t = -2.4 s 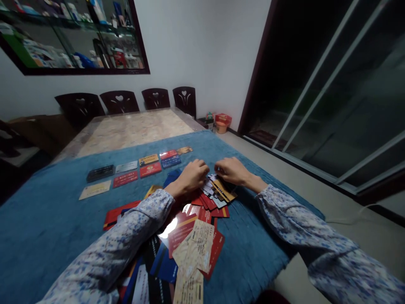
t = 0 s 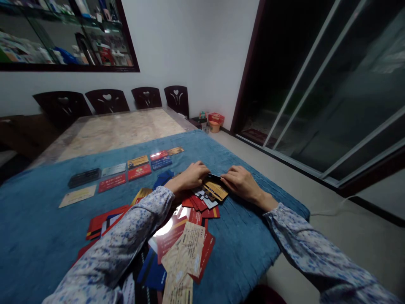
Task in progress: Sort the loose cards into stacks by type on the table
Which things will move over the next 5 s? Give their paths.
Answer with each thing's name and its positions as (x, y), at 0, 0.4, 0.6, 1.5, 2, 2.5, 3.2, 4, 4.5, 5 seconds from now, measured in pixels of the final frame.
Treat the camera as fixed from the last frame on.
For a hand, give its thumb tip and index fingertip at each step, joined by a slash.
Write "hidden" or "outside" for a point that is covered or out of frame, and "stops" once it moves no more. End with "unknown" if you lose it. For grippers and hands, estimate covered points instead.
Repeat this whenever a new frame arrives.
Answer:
black card with white text: (215, 177) (213, 170) (211, 168) (211, 165) (211, 165) (211, 165) (203, 165) (177, 169) (152, 172) (134, 178)
left hand: (204, 177)/(210, 179) (202, 170)/(205, 174) (201, 169)/(204, 173) (198, 171)/(206, 162) (200, 172)/(205, 160) (199, 172)/(205, 160) (191, 172)/(196, 163) (166, 178)/(170, 168) (141, 183)/(146, 170) (121, 190)/(126, 175)
right hand: (221, 178)/(220, 180) (221, 171)/(217, 170) (221, 170)/(216, 167) (219, 172)/(215, 161) (218, 172)/(214, 158) (218, 172)/(215, 159) (211, 172)/(208, 160) (187, 175)/(184, 165) (164, 178)/(160, 168) (147, 183)/(143, 173)

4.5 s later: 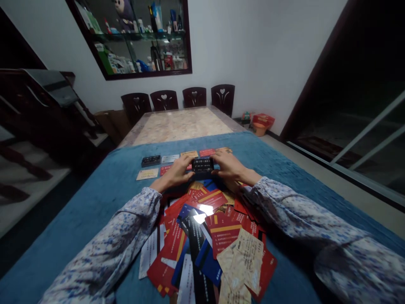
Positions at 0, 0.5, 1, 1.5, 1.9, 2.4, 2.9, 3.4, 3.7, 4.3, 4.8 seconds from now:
black card with white text: (202, 165) (185, 167) (172, 166) (158, 163) (152, 162) stops
left hand: (192, 173)/(197, 162) (176, 175)/(180, 163) (163, 174)/(167, 162) (150, 172)/(154, 162) (144, 169)/(148, 160) (145, 167)/(149, 160) (145, 167)/(149, 159) (144, 167)/(149, 160) (144, 167)/(150, 160) (144, 164)/(147, 160) (153, 164)/(152, 167)
right hand: (212, 173)/(209, 162) (196, 174)/(194, 164) (183, 172)/(181, 164) (167, 170)/(168, 161) (161, 166)/(162, 159) (161, 165)/(160, 158) (161, 165)/(160, 160) (160, 165)/(160, 160) (160, 165)/(160, 160) (162, 160)/(159, 155) (168, 160)/(168, 159)

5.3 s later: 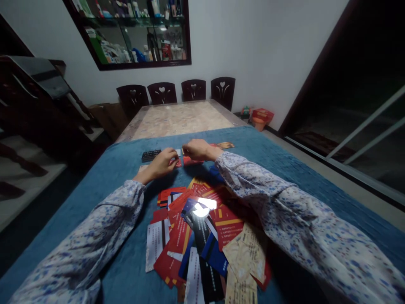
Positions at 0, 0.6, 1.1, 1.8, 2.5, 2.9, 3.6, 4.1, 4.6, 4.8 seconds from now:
gold card with black stripe: (278, 194) (278, 194) (278, 194) (278, 194) (278, 193) (269, 183) (257, 176) (256, 174) (254, 169) (253, 168)
left hand: (176, 160)/(177, 163) (201, 161)/(204, 163) (222, 164)/(226, 166) (257, 181)/(264, 183) (268, 189)/(268, 190) (257, 179)/(259, 178) (246, 176)/(249, 178) (246, 176)/(247, 178) (239, 168)/(244, 171) (236, 167)/(241, 172)
right hand: (186, 153)/(185, 153) (212, 156)/(210, 156) (237, 163)/(234, 162) (273, 180)/(272, 180) (274, 189)/(268, 181) (264, 177)/(258, 173) (254, 175)/(250, 175) (259, 179)/(254, 176) (261, 170)/(255, 172) (259, 168)/(254, 170)

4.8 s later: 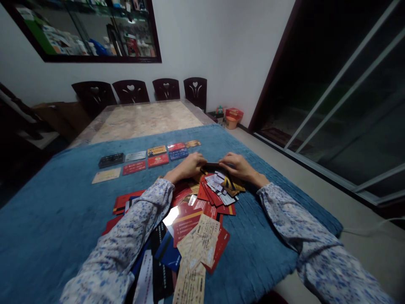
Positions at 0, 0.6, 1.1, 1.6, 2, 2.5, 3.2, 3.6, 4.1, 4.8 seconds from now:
gold card with black stripe: (213, 165) (213, 163) (214, 161) (213, 159) (212, 158) (206, 159) (190, 155) (178, 153) (164, 150) (157, 151)
left hand: (200, 166)/(205, 170) (201, 164)/(209, 161) (200, 166)/(207, 159) (199, 164)/(206, 156) (200, 165)/(206, 156) (195, 165)/(200, 156) (180, 164)/(185, 152) (170, 162)/(173, 151) (157, 159)/(159, 151) (150, 157)/(152, 153)
right hand: (219, 165)/(216, 166) (221, 163)/(215, 160) (222, 164)/(217, 156) (221, 163)/(214, 154) (219, 164)/(215, 153) (214, 163)/(209, 152) (199, 159)/(190, 148) (188, 157)/(182, 147) (174, 153)/(171, 149) (167, 153)/(165, 151)

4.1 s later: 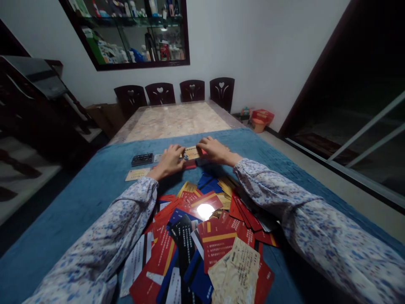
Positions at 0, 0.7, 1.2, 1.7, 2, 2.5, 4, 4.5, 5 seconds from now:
gold card with black stripe: (192, 153) (184, 152) stops
red card: (206, 205) (206, 205) (206, 205) (206, 205) (206, 205) (206, 205) (206, 205) (206, 205) (201, 198)
left hand: (183, 160)/(186, 153) (176, 158)/(178, 154) (176, 159)/(178, 157) (176, 160)/(179, 155) (176, 159)/(179, 155) (176, 159)/(180, 155) (193, 172)/(197, 170) (197, 183)/(200, 180) (199, 187)/(201, 186)
right hand: (201, 156)/(198, 151) (193, 155)/(191, 153) (192, 156)/(190, 154) (192, 157)/(190, 154) (192, 157)/(189, 154) (192, 157)/(189, 153) (209, 173)/(205, 171) (208, 205)/(204, 192) (208, 196)/(206, 187)

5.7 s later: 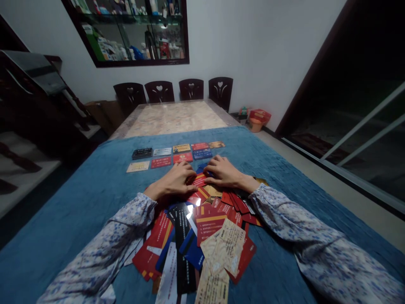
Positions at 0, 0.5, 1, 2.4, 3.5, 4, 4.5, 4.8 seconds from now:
red card: (199, 181) (200, 180) (201, 175) (201, 165) stops
left hand: (199, 189)/(192, 185) (195, 187)/(191, 188) (191, 176)/(192, 182) (190, 168)/(195, 169) (190, 172)/(195, 168) (188, 173)/(194, 166) stops
right hand: (203, 182)/(204, 175) (204, 187)/(202, 177) (207, 175)/(202, 176) (206, 162)/(203, 161) (211, 167)/(205, 165) (209, 169)/(204, 163) (208, 170)/(202, 160) (208, 171)/(203, 159)

